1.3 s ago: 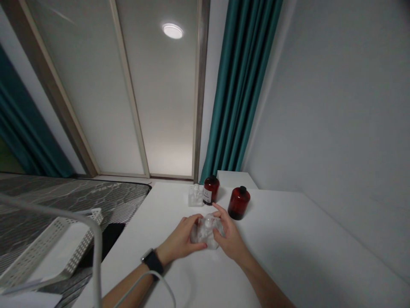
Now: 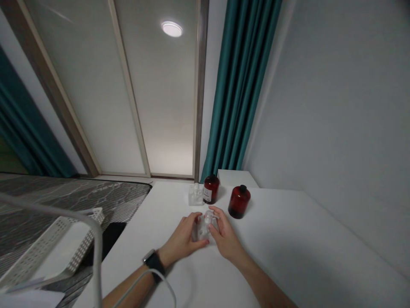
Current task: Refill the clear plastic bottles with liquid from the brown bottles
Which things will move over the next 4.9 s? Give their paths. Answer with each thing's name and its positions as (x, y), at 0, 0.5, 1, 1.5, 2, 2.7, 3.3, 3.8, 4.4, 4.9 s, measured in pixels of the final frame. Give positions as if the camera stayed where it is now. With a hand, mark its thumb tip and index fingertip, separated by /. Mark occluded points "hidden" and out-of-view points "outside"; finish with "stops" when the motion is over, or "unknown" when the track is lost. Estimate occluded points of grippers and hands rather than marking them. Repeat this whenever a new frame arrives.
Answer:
clear square plastic bottle: (206, 228) (205, 226) (202, 222) (199, 222) (197, 219) (178, 206) (175, 198) stops
left hand: (206, 242)/(203, 217) (207, 240)/(203, 217) (200, 227)/(197, 207) (196, 216)/(192, 215) (195, 218)/(195, 212) (176, 209)/(175, 198) (172, 202)/(170, 193) (170, 203)/(172, 197) (177, 187)/(174, 179) (176, 168)/(185, 181)
right hand: (208, 224)/(209, 207) (207, 224)/(209, 207) (207, 233)/(211, 204) (202, 236)/(206, 207) (203, 235)/(210, 204) (209, 230)/(205, 209) (209, 231)/(203, 212) (209, 231)/(201, 218) (225, 190)/(219, 183) (209, 188)/(207, 179)

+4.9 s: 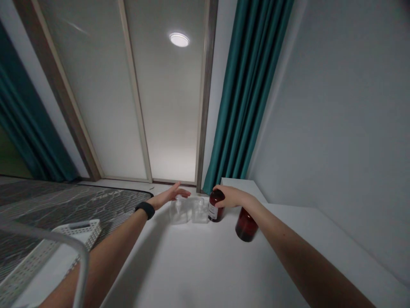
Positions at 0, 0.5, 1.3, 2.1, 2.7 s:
clear square plastic bottle: (179, 212) (189, 226) stops
clear square plastic bottle: (200, 211) (208, 222) stops
brown bottle with white label: (217, 206) (211, 197) (168, 194) (169, 194) (165, 193)
plain brown bottle with black cap: (247, 223) (247, 223) (247, 223) (229, 205) (180, 197)
left hand: (181, 182)/(190, 195) (193, 200)/(200, 210) (172, 204)/(167, 191) (172, 204)/(167, 192) (168, 202)/(161, 190)
right hand: (216, 204)/(213, 194) (213, 197)/(206, 187) (202, 198)/(194, 186) (230, 206)/(224, 195) (175, 196)/(179, 188)

